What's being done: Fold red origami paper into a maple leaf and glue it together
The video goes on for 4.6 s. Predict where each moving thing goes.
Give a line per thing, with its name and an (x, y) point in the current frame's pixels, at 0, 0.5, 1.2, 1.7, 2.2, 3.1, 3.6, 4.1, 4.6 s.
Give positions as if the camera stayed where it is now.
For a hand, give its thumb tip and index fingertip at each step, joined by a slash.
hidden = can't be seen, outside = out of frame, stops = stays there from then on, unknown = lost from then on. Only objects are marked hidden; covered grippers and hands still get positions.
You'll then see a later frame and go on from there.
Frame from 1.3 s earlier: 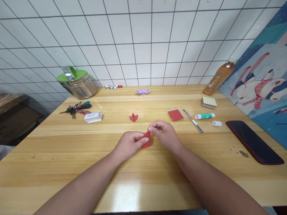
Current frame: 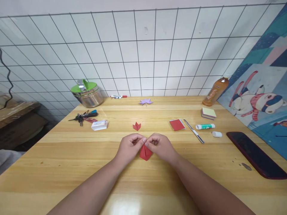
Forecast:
red paper folded into a kite shape: (146, 152) (140, 142) (151, 146) (155, 145) (153, 147) (146, 135) (145, 137) (144, 140) (146, 136)
left hand: (147, 139)/(146, 142) (137, 131)/(137, 134) (151, 145)/(146, 153) (151, 145)/(151, 154) (153, 145)/(152, 149) (147, 140)/(151, 136) (145, 140)/(147, 135) (147, 144)/(149, 140) (149, 142)/(151, 142)
right hand: (146, 143)/(147, 146) (148, 141)/(148, 142) (151, 137)/(150, 137) (155, 132)/(157, 136) (152, 136)/(151, 135) (153, 141)/(149, 140) (155, 144)/(148, 141) (153, 143)/(147, 145) (152, 141)/(151, 141)

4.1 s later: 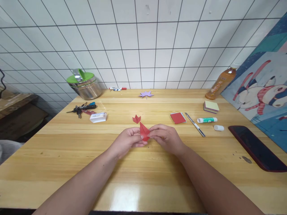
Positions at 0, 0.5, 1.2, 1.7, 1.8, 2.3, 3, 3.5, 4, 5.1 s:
red paper folded into a kite shape: (144, 132) (146, 128) (147, 127) (146, 127) (147, 127) (146, 127) (144, 130) (147, 135) (151, 142) (147, 128)
left hand: (147, 136)/(149, 133) (148, 134)/(150, 134) (148, 134)/(150, 136) (146, 133)/(147, 138) (146, 133)/(147, 139) (147, 134)/(147, 141) (150, 136)/(150, 135) (151, 141)/(151, 145) (154, 145)/(150, 151) (146, 130)/(147, 132)
right hand: (153, 136)/(147, 137) (152, 133)/(151, 134) (151, 132)/(151, 133) (147, 134)/(147, 132) (147, 133)/(148, 133) (148, 132)/(151, 135) (148, 133)/(151, 136) (146, 136)/(151, 139) (149, 131)/(152, 136) (151, 132)/(154, 137)

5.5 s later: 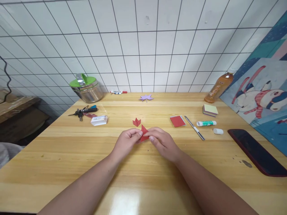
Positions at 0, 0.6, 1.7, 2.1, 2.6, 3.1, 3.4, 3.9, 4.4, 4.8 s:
red paper folded into a kite shape: (144, 134) (146, 134) (146, 133) (145, 132) (145, 133) (145, 132) (143, 133) (142, 133) (145, 145) (144, 135)
left hand: (144, 132)/(145, 135) (146, 133)/(144, 126) (143, 135)/(144, 125) (145, 132)/(145, 132) (146, 136)/(146, 131) (149, 140)/(149, 131) (150, 137)/(148, 134) (147, 136)/(147, 134) (148, 139)/(148, 135) (143, 131)/(140, 131)
right hand: (151, 138)/(145, 137) (151, 138)/(147, 130) (149, 137)/(146, 125) (153, 133)/(149, 122) (155, 138)/(147, 138) (152, 137)/(150, 137) (151, 137)/(151, 127) (151, 137)/(148, 138) (151, 140)/(151, 133) (151, 141)/(147, 138)

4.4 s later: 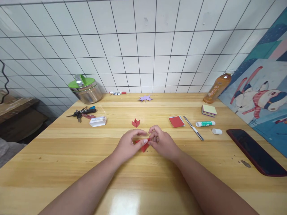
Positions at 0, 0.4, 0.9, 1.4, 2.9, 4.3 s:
red paper folded into a kite shape: (144, 146) (143, 136) (144, 135) (147, 141) (147, 143) (146, 139)
left hand: (147, 140)/(147, 136) (142, 132)/(140, 132) (146, 135)/(143, 135) (148, 138)/(146, 140) (146, 137)/(146, 143) (146, 138)/(145, 142)
right hand: (150, 141)/(150, 133) (150, 142)/(146, 139) (147, 138)/(148, 137) (149, 136)/(149, 135) (148, 138)/(146, 139) (153, 141)/(145, 136)

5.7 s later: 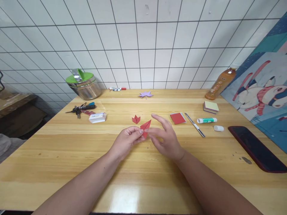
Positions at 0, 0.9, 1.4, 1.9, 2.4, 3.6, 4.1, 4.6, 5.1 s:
red paper folded into a kite shape: (146, 128) (148, 128) (149, 129) (147, 127) (148, 128) (149, 137) (150, 138) (148, 131) (143, 131)
left hand: (144, 131)/(143, 133) (147, 133)/(148, 136) (148, 135)/(148, 138) (145, 132)/(144, 136) (147, 134)/(146, 138) (148, 140)/(146, 147) (149, 141)/(148, 147) (146, 136)/(148, 139) (148, 134)/(148, 133)
right hand: (152, 134)/(146, 133) (148, 133)/(149, 135) (149, 132)/(151, 135) (145, 134)/(147, 133) (147, 133)/(152, 137) (150, 129)/(148, 134) (150, 129)/(149, 138) (146, 137)/(146, 137) (147, 139)/(144, 128)

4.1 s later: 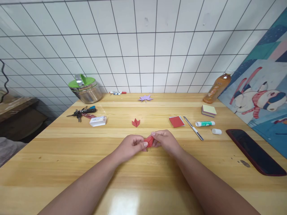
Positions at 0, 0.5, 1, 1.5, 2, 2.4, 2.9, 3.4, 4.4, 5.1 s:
red paper folded into a kite shape: (149, 141) (148, 134) (143, 134) (142, 138) (143, 132) (143, 132) (143, 134) (143, 135) (142, 133) (142, 133)
left hand: (149, 144)/(147, 150) (146, 139)/(147, 142) (147, 138)/(147, 136) (144, 140)/(144, 141) (143, 135)/(142, 135) (143, 134)/(142, 135) (146, 140)/(146, 136) (148, 139)/(148, 135) stops
right hand: (150, 132)/(149, 141) (145, 140)/(146, 140) (147, 143)/(143, 132) (148, 142)/(141, 135) (152, 138)/(147, 128) (150, 139)/(144, 136) (150, 138)/(148, 140) (147, 137)/(147, 133) (148, 136)/(147, 135) (148, 136)/(147, 136)

